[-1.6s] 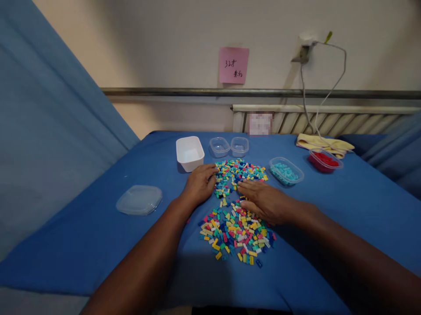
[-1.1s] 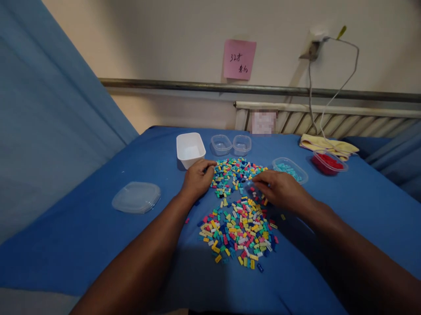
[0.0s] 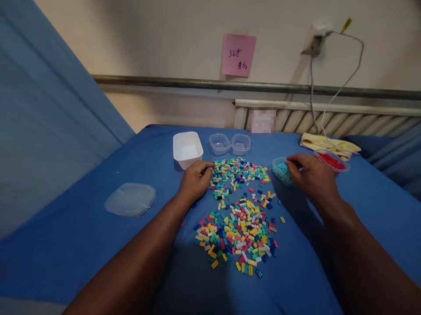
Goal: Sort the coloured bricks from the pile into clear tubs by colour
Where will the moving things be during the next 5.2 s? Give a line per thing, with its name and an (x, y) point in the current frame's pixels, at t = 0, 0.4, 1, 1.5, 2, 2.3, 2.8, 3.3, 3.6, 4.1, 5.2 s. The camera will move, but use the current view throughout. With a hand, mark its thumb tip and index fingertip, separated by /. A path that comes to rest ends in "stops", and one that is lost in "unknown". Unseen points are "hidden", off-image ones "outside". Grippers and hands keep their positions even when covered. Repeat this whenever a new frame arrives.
right hand: (289, 163)/(287, 160) (285, 163)/(279, 160) (275, 182)/(263, 174) (271, 183)/(260, 177) (269, 183)/(257, 179) (263, 180)/(258, 180) (260, 184)/(260, 187) (282, 167)/(280, 165) (248, 182)/(247, 184) (245, 186)/(239, 185) (230, 203)/(225, 206)

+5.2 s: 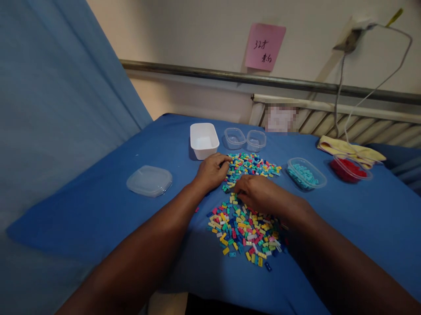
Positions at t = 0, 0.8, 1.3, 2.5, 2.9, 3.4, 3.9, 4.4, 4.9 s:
left hand: (228, 163)/(234, 162) (252, 182)/(251, 184) (233, 174)/(235, 174) (227, 175)/(228, 175) (231, 175)/(232, 173) (244, 176)/(246, 176) (247, 178)/(250, 180) (221, 168)/(224, 168) (221, 179)/(228, 176)
right hand: (241, 195)/(236, 197) (250, 185)/(252, 190) (304, 166)/(300, 161) (241, 184)/(230, 184) (243, 180)/(235, 177) (246, 174)/(246, 174) (249, 178)/(251, 175) (303, 165)/(301, 160) (306, 170)/(300, 166)

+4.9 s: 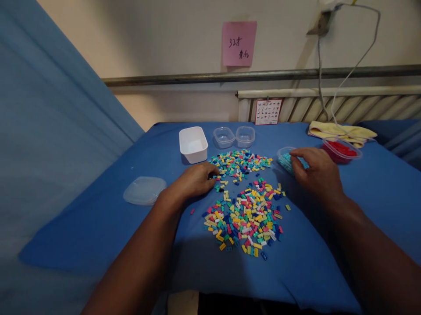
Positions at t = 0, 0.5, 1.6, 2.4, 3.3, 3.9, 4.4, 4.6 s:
left hand: (214, 180)/(220, 176) (214, 178)/(221, 178) (222, 161)/(223, 161) (226, 175)/(225, 176) (245, 168)/(242, 170) (225, 161)/(227, 160) (231, 171)/(229, 172) (220, 165)/(221, 163)
right hand: (293, 159)/(287, 156) (255, 185)/(247, 184) (288, 157)/(283, 153) (249, 184)/(242, 182) (248, 179)/(244, 169) (291, 156)/(285, 153) (276, 164)/(270, 161) (259, 177)/(253, 172)

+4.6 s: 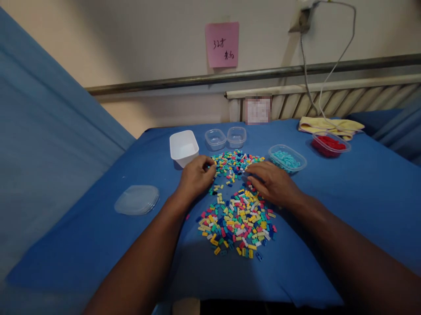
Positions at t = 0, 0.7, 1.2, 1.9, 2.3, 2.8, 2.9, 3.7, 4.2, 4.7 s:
left hand: (212, 168)/(214, 167) (206, 175)/(206, 177) (240, 180)/(240, 179) (209, 162)/(211, 159) (227, 179)/(235, 170) (231, 178)/(234, 180) (229, 179)/(234, 180) (239, 179)/(238, 172) (225, 166)/(226, 164) (211, 160)/(213, 159)
right hand: (251, 179)/(245, 174) (250, 180)/(245, 178) (241, 186)/(233, 181) (289, 154)/(283, 151) (264, 167)/(254, 161) (263, 169)/(253, 159) (263, 169)/(254, 159) (248, 180)/(240, 176) (279, 155)/(273, 151) (265, 172)/(258, 172)

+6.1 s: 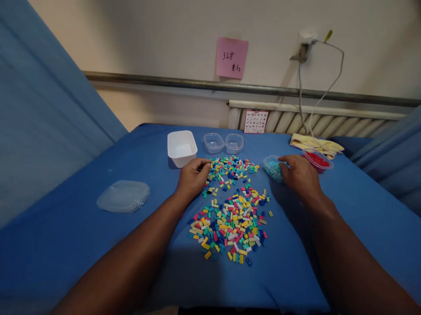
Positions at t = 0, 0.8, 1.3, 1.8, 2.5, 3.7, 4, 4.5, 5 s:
left hand: (210, 165)/(212, 164) (221, 183)/(223, 170) (219, 182)/(220, 169) (208, 162)/(212, 164) (208, 161)/(209, 170) (222, 178)/(228, 172) (230, 187)/(234, 188) (224, 180)/(228, 179) (212, 168)/(215, 169)
right hand: (281, 163)/(278, 160) (224, 200)/(227, 179) (219, 211)/(217, 188) (254, 183)/(249, 184) (244, 180)/(242, 180) (280, 163)/(277, 162) (264, 167)/(259, 164) (252, 173)/(246, 169) (245, 175)/(241, 173)

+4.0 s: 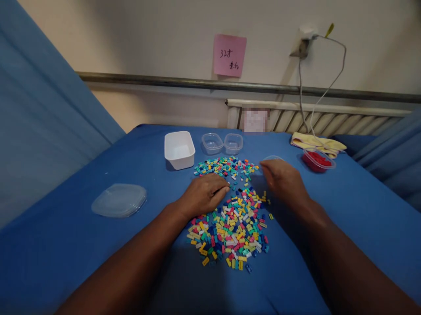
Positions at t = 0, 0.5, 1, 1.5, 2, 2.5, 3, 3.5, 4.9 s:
left hand: (228, 190)/(233, 190) (223, 183)/(227, 181) (210, 169)/(213, 171) (210, 169)/(213, 173) (211, 170)/(214, 172) (210, 170)/(213, 173) (211, 170)/(214, 174) (211, 170)/(214, 174) (212, 173)/(218, 167)
right hand: (264, 168)/(258, 165) (251, 174)/(246, 170) (244, 176)/(240, 174) (248, 177)/(248, 180) (275, 160)/(271, 157) (239, 176)/(231, 173) (244, 179)/(241, 173) (237, 178)/(236, 180) (257, 164)/(252, 162)

